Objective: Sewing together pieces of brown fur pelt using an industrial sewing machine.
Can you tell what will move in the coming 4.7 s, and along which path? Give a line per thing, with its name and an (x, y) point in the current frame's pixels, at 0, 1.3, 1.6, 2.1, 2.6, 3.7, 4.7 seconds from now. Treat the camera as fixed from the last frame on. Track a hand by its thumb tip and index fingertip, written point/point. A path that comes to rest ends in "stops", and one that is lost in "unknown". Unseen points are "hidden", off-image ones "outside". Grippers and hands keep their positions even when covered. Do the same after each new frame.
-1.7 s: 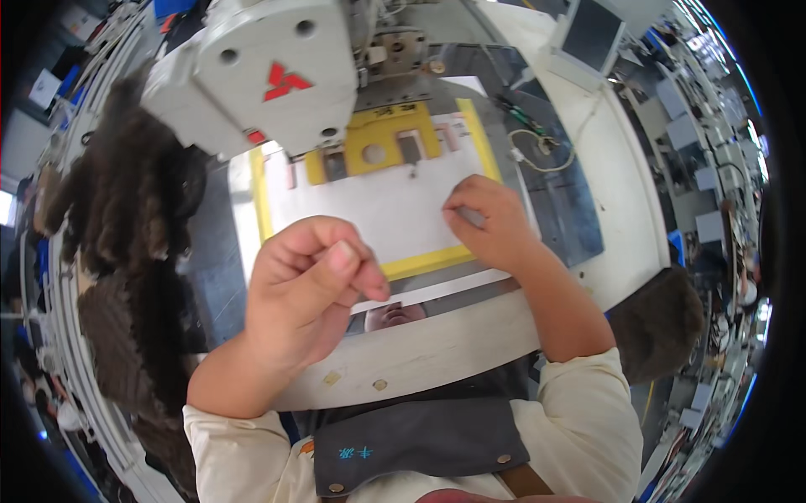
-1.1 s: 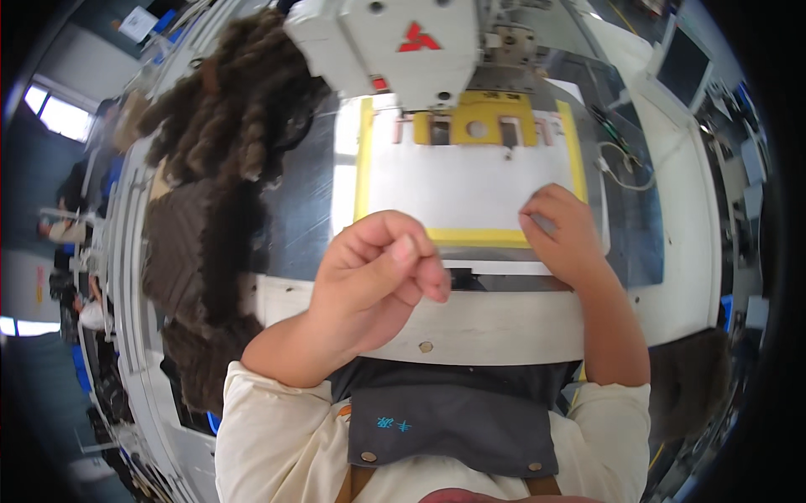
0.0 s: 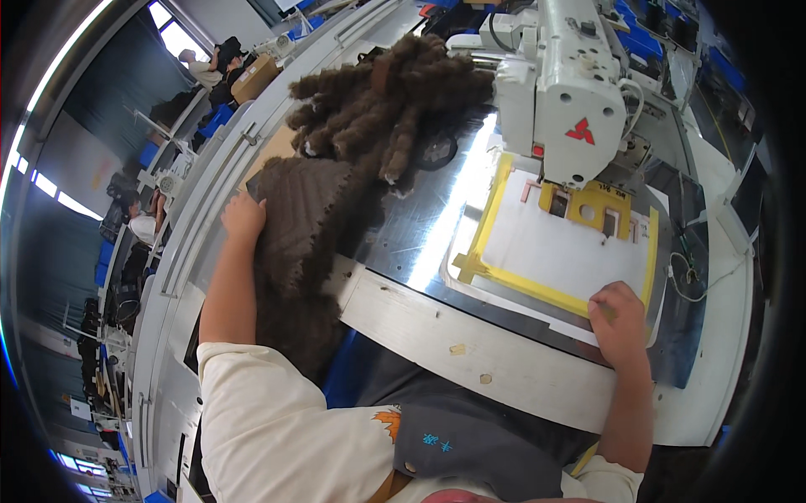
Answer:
brown chevron fur panel with black straps: (300, 216) (513, 294) (618, 317) (555, 341) (541, 340) (548, 320) (548, 331)
left hand: (263, 199)/(243, 199) (532, 254)/(471, 251) (539, 255)/(513, 198) (524, 271)/(528, 235) (542, 244)/(562, 220) (531, 168)/(531, 164) (518, 265)/(544, 242)
right hand: (596, 306)/(598, 303) (557, 294)/(577, 273) (656, 342)/(678, 335) (622, 334)/(635, 322) (606, 268)/(611, 246) (633, 212)/(641, 191) (607, 322)/(618, 294)

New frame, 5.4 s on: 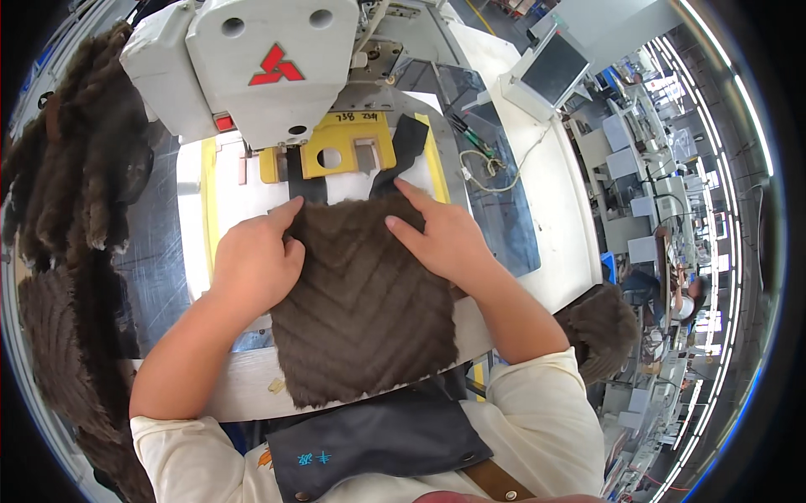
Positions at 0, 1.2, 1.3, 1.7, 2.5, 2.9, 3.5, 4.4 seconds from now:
brown chevron fur panel with black straps: (363, 299) (358, 284) (359, 286) (351, 273) (341, 255) stops
left hand: (286, 242)/(295, 202) (284, 231)/(273, 202) (287, 236)/(275, 211) (261, 234)/(258, 201) (243, 193)/(234, 172) (238, 199)/(238, 192) (250, 199)/(250, 187) (251, 189)/(249, 178)
right hand: (392, 221)/(403, 182) (424, 170)/(430, 168) (430, 201)/(435, 195) (410, 208)/(415, 190) (404, 173)/(402, 161) (392, 191)/(391, 162) (409, 175)/(403, 161) (409, 175)/(401, 156)

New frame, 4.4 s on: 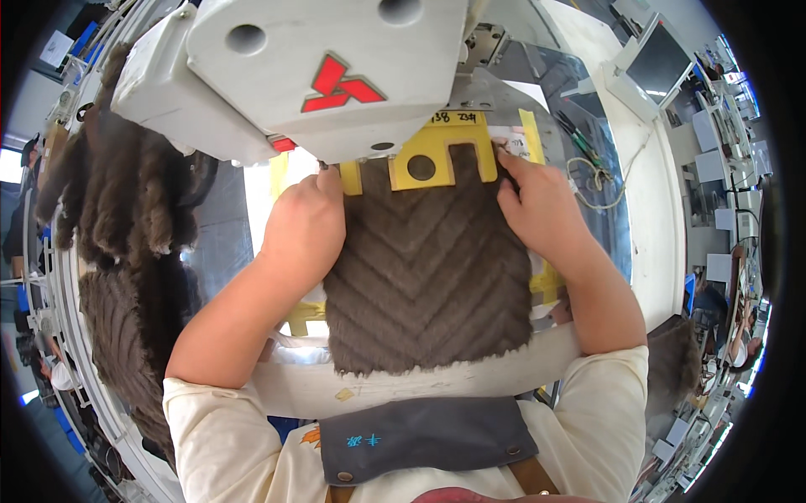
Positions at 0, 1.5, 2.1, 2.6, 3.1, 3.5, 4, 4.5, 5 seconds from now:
brown chevron fur panel with black straps: (426, 264) (414, 241) (411, 240) (414, 244) (430, 276) stops
long brown fur strip: hidden (75, 133) (66, 123) (34, 142) hidden (133, 414) (449, 237) (501, 224) (532, 221)
left hand: (330, 191)/(327, 177) (53, 127)/(65, 127) (32, 121)/(41, 110) unknown
right hand: (509, 184)/(500, 158) (493, 172)/(487, 143) (491, 170)/(489, 149) (492, 172)/(484, 138) (486, 291)/(489, 228) (312, 385)/(279, 288) (486, 269)/(469, 200) (491, 220)/(493, 198) (541, 224)/(533, 201)

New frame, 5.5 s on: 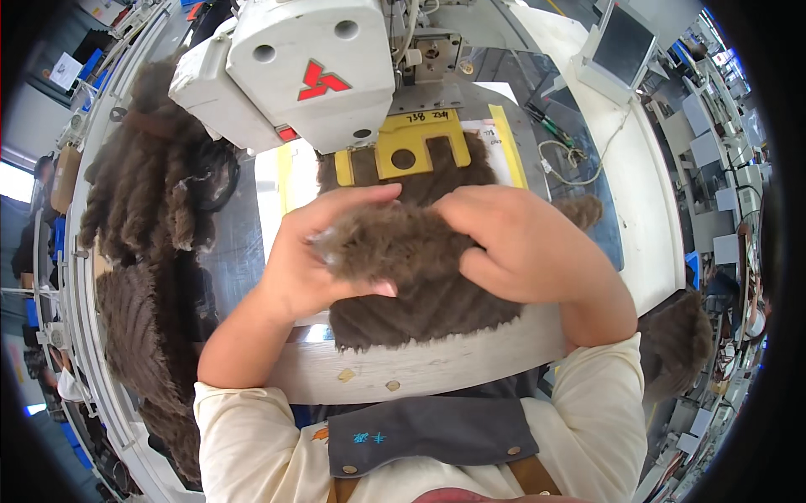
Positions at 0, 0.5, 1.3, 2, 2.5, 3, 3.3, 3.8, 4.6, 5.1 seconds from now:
long brown fur strip: (441, 236) (433, 256) (432, 265) (453, 260) (428, 276) (416, 255) (421, 254) (419, 255) (425, 246) (426, 245)
left hand: (396, 291)/(387, 195) (383, 285)/(355, 235) (379, 286)/(381, 248) (379, 268)/(393, 251) (396, 228)/(391, 226) (343, 221)/(373, 184) (349, 214)/(373, 180) (357, 199)/(364, 180) stops
right hand: (469, 246)/(461, 229) (431, 277)/(430, 250) (394, 285)/(388, 265) (412, 277)/(412, 252) (399, 201)/(412, 200) (374, 169)/(375, 147) (369, 160)/(375, 136) (379, 154)/(387, 139) (408, 163)/(394, 156) (406, 175)/(394, 173)

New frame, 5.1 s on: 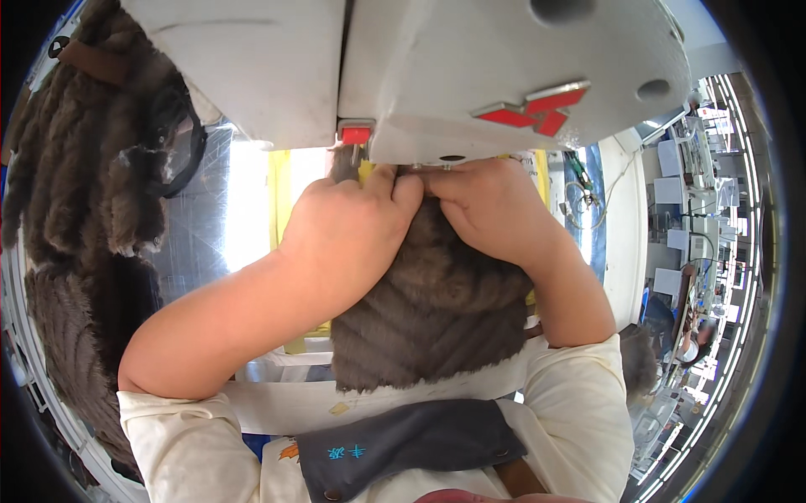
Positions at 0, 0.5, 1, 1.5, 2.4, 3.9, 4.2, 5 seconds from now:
long brown fur strip: (451, 283) (443, 284) (446, 287) (437, 289) (444, 270) (410, 250) (412, 256) (416, 279)
left hand: (373, 216)/(389, 187) (367, 218)/(384, 189) (362, 256)/(407, 205) (371, 283)/(409, 207) (368, 270)/(407, 188) (319, 180)/(350, 139) (322, 185)/(357, 145) (319, 213)/(369, 167)
right hand: (441, 195)/(424, 186) (436, 193)/(423, 189) (441, 187)/(421, 182) (434, 184)/(415, 177) (445, 159)/(418, 157) (418, 193)/(380, 175) (419, 201)/(379, 184) (416, 231)/(398, 222)

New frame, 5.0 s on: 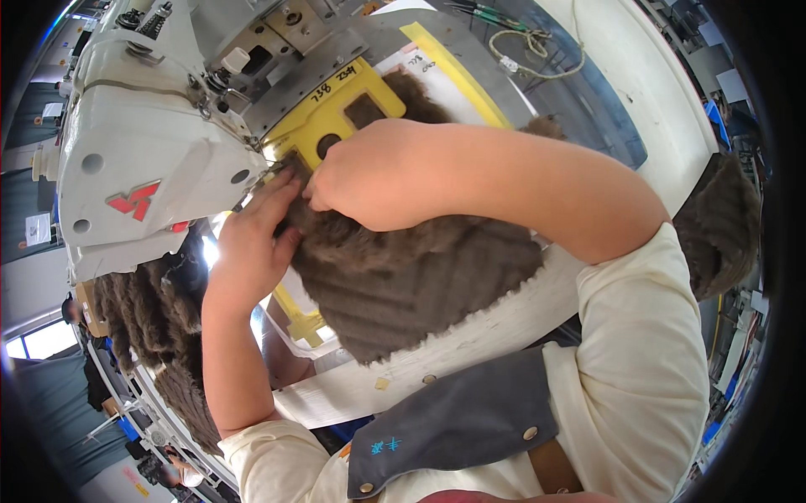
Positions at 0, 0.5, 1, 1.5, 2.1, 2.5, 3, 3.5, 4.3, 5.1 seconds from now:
long brown fur strip: (397, 239) (393, 224) (406, 215) (258, 375) (292, 383) (338, 354) (343, 344) (338, 355) (284, 292) (256, 294)
left hand: (286, 236)/(295, 181) (286, 244)/(291, 183) (388, 260)/(372, 221) (295, 365)/(256, 359) (337, 399)/(297, 413) (386, 388)/(380, 405) (448, 390)/(451, 379) (453, 406)/(448, 400) (380, 273)/(345, 256) (347, 271)/(339, 242)
right hand: (352, 204)/(345, 203) (404, 239)/(377, 221) (455, 205)/(454, 195) (468, 201)/(465, 179) (395, 303)/(396, 277) (347, 366)/(402, 361) (369, 359)/(406, 342) (386, 398)/(437, 377) (390, 252)/(413, 215) (367, 240)/(319, 231)

